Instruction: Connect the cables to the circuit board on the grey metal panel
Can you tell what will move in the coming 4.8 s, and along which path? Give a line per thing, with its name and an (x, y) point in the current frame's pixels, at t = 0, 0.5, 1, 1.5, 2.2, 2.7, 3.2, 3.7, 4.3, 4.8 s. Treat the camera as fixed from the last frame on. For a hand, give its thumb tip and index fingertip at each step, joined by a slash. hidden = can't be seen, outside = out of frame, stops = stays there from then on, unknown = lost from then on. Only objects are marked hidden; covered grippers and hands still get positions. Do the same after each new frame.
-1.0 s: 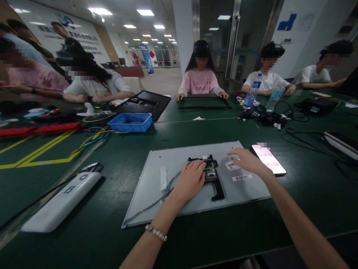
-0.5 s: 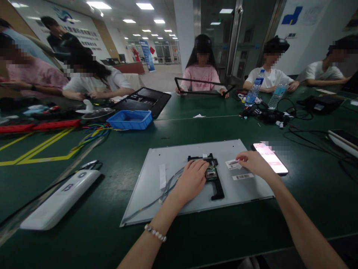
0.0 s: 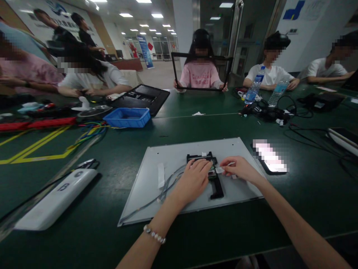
long white tape strip: (161, 176) (161, 176) (161, 176) (161, 176) (161, 176) (161, 173) (170, 186) (166, 187) (167, 188) (170, 192)
short white tape piece: (219, 170) (220, 171) (220, 170) (219, 171) (216, 172) (215, 174) (217, 176) stops
left hand: (208, 175)/(215, 165) (214, 182)/(220, 172) (214, 182)/(220, 170) (214, 182)/(219, 174) (162, 166)/(165, 156) (156, 167)/(159, 167) (163, 177)/(166, 177) (165, 187)/(168, 181) (169, 192)/(170, 180) (175, 197)/(169, 178)
right hand: (223, 169)/(221, 167) (224, 170)/(221, 169) (224, 168)/(222, 167) (221, 171)/(218, 170) (219, 172)/(215, 173) (218, 174)/(213, 174) (199, 186)/(189, 176) (172, 232)/(167, 202) (176, 253)/(169, 210) (187, 232)/(177, 209)

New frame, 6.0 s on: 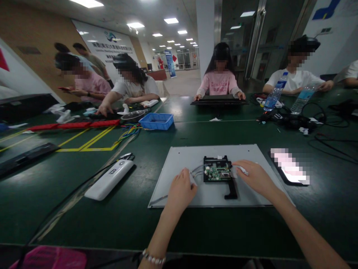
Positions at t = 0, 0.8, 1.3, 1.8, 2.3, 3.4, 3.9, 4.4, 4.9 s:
long white tape strip: (192, 179) (189, 173) (189, 170) (189, 168) (185, 160) stops
short white tape piece: (234, 172) (233, 173) (233, 171) (243, 165) (242, 164) (241, 163) (239, 164) stops
left hand: (192, 184)/(192, 172) (197, 188)/(197, 178) (193, 185)/(196, 182) (189, 184)/(195, 178) (184, 173)/(187, 168) stops
right hand: (239, 169)/(231, 165) (238, 177)/(232, 169) (237, 176)/(231, 169) (244, 166)/(240, 163) (247, 163)/(242, 160) (242, 164)/(236, 160) (240, 165)/(234, 161) stops

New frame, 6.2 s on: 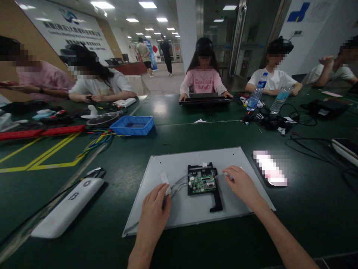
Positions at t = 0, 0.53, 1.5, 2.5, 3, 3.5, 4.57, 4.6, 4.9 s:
left hand: (170, 196)/(171, 186) (174, 199)/(176, 186) (170, 199)/(168, 185) (200, 170)/(198, 155) (199, 175)/(197, 164) (198, 175)/(196, 161) (196, 195)/(191, 165) stops
right hand: (228, 177)/(222, 173) (228, 180)/(223, 176) (216, 161)/(212, 161) (227, 169)/(223, 162) (226, 171)/(221, 162) (228, 167)/(223, 161) (223, 164)/(219, 163) (221, 164)/(217, 163) (202, 164)/(199, 165)

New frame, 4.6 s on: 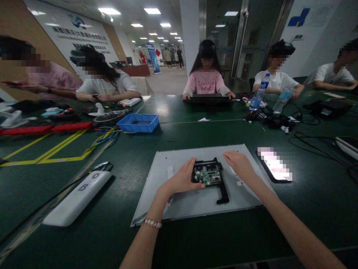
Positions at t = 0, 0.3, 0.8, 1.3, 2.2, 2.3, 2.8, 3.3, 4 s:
short white tape piece: (233, 170) hidden hidden hidden (233, 172) (232, 172) (230, 173) (224, 176) (224, 176)
left hand: (202, 187)/(196, 159) (203, 188)/(197, 159) (203, 188)/(198, 159) (203, 188)/(198, 160) (203, 189)/(197, 160) (203, 189)/(196, 160) (203, 189)/(197, 160) (219, 185)/(222, 167) (226, 194)/(227, 186)
right hand: (226, 158)/(222, 157) (207, 158)/(204, 159) (203, 162)/(200, 163) (203, 162)/(201, 165) (239, 171)/(233, 165) (237, 172)/(232, 168) (234, 170)/(230, 167) (228, 174)/(225, 170) (227, 178)/(224, 177)

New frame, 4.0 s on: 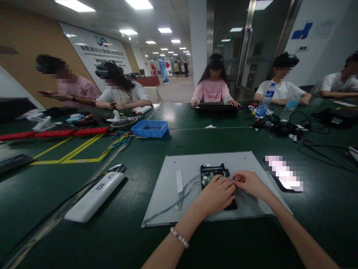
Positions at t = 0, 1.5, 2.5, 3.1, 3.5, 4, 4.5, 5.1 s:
long white tape strip: (179, 181) (179, 181) (185, 175) (187, 189) (189, 190) stops
left hand: (235, 198)/(236, 190) (228, 189)/(231, 180) (177, 170)/(177, 169) (183, 181)/(185, 177) (189, 188)/(190, 188) (187, 189)/(188, 186) (187, 189)/(188, 186) (188, 192)/(188, 185)

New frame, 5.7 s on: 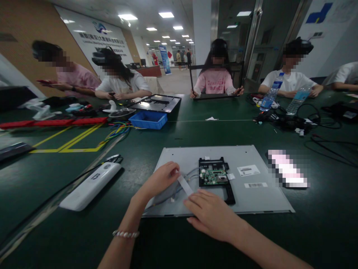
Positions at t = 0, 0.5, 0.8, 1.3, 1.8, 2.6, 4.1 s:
long white tape strip: (185, 185) (186, 186) (185, 185) (184, 182) (185, 183) (175, 176) (172, 177)
short white tape piece: (231, 176) (231, 175) (230, 175) (231, 175) (233, 175) hidden (244, 171)
tiny white tape square: (207, 158) (207, 158) (207, 158) (207, 158) (207, 158) (208, 159) (232, 158)
left hand: (179, 174)/(180, 174) (183, 183)/(184, 176) (185, 190)/(185, 176) (183, 176)/(184, 167) (178, 175)/(182, 174) (171, 168)/(175, 160) (170, 168)/(175, 167)
right hand: (190, 221)/(184, 207) (215, 182)/(210, 178) (234, 169)/(229, 166) (240, 173)/(233, 169) (237, 176)/(234, 177) (212, 163)/(210, 158) (248, 166)/(243, 161)

